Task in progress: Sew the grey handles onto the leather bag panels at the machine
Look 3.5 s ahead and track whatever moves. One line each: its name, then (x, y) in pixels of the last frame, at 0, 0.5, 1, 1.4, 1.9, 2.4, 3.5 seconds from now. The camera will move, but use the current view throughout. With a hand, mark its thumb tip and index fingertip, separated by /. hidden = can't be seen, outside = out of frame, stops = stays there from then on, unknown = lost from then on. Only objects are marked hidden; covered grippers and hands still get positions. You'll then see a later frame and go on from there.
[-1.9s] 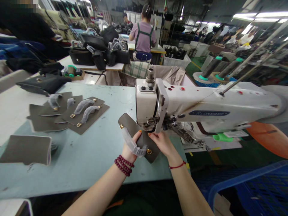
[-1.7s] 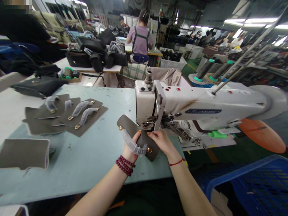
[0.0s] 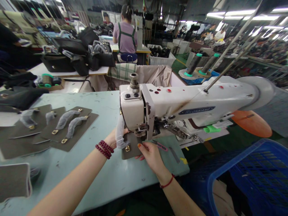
grey leather panel with wrapped handle: (130, 138) (128, 141) (126, 140) (124, 135) (121, 131) (119, 139) (112, 152)
left hand: (134, 129)/(133, 123) (134, 151)/(138, 152) (135, 147)/(137, 150) (134, 139)/(137, 144) (133, 136)/(134, 142) (122, 156)/(121, 149) (136, 149)/(133, 136)
right hand: (138, 144)/(136, 149) (140, 149)/(137, 157) (138, 144)/(137, 152) (137, 138)/(135, 146) (138, 142)/(135, 147) (140, 138)/(137, 145) (141, 146)/(138, 151)

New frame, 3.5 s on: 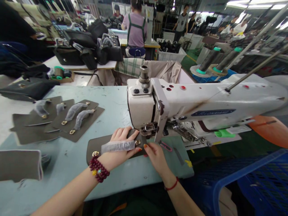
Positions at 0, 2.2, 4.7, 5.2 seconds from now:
grey leather panel with wrapped handle: (116, 148) (114, 137) (122, 162) (134, 170)
left hand: (140, 147)/(138, 134) (140, 134)/(138, 141) unknown
right hand: (145, 145)/(142, 149) (142, 148)/(137, 155) (137, 135)/(134, 143) (141, 137)/(141, 145)

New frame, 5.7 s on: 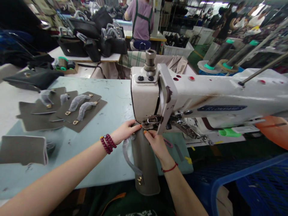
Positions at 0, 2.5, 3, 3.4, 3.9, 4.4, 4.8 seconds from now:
grey leather panel with wrapped handle: (144, 161) (123, 132) stops
grey leather panel with wrapped handle: (86, 113) (75, 106) (77, 137) (47, 138) (96, 213) (123, 189) (119, 144)
grey leather panel with wrapped handle: (76, 104) (64, 107) (66, 137) (68, 134) stops
left hand: (142, 125)/(144, 125) (90, 102)/(75, 90) (82, 131)/(78, 119) (51, 129)/(65, 125) (88, 193)/(97, 171) (109, 180)/(122, 174) (120, 147)/(121, 137)

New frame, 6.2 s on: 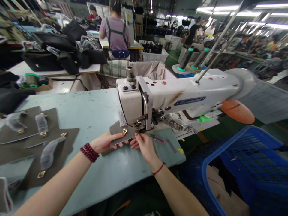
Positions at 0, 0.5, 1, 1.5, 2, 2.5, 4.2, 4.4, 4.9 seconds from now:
grey leather panel with wrapped handle: hidden hidden hidden hidden hidden hidden (70, 160) (83, 124) hidden
grey leather panel with wrapped handle: (120, 133) (119, 131) (119, 130) (118, 130) (116, 132) (121, 146) stops
pink thread snips: (158, 139) (158, 139) (158, 139) (158, 139) (158, 139) (158, 139) (155, 148) (164, 148) (162, 141)
left hand: (125, 134)/(127, 136) (127, 134)/(127, 137) (126, 132)/(125, 137) (125, 132)/(122, 138) (127, 137)/(127, 144) (139, 143)/(142, 146) (70, 158)/(62, 160) (83, 121)/(81, 118) (126, 155)/(122, 142)
right hand: (136, 133)/(133, 140) (135, 132)/(130, 141) (135, 131)/(129, 139) (134, 130)/(128, 138) (134, 131)/(131, 141) (138, 130)/(142, 142) (155, 148)/(153, 152) (165, 147)/(163, 149) (143, 138)/(139, 140)

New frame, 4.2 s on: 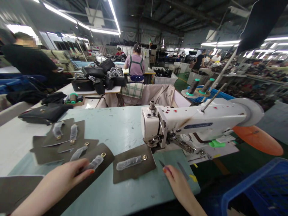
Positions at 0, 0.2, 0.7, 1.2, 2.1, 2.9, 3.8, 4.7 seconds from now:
grey leather panel with wrapped handle: (92, 168) (108, 137) hidden hidden hidden hidden hidden hidden
grey leather panel with wrapped handle: (133, 163) (133, 163) (134, 163) (126, 162) (128, 158) (126, 157) (128, 149) (130, 152)
pink thread snips: (166, 169) (174, 170) (172, 162) stops
left hand: (95, 166)/(88, 167) (111, 134)/(109, 132) (137, 172)/(135, 158) (143, 160)/(145, 149) (142, 154)/(141, 147) (143, 154)/(142, 147) unknown
right hand: (165, 169)/(163, 173) (175, 170)/(173, 172) (154, 156)/(150, 158) (151, 155)/(148, 164) (155, 155)/(149, 159) (150, 157)/(147, 163) (148, 147)/(145, 156) (152, 149)/(147, 155)

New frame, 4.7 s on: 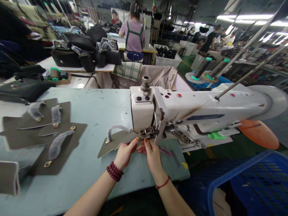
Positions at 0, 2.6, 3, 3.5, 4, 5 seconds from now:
grey leather panel with wrapped handle: (119, 141) (113, 163) (122, 176) (141, 172) (139, 171) (139, 168)
right hand: (145, 139)/(139, 144) (134, 139)/(131, 148) (137, 141)/(136, 149) (142, 147)/(144, 155) (142, 158)/(140, 164) (142, 149)/(144, 158)

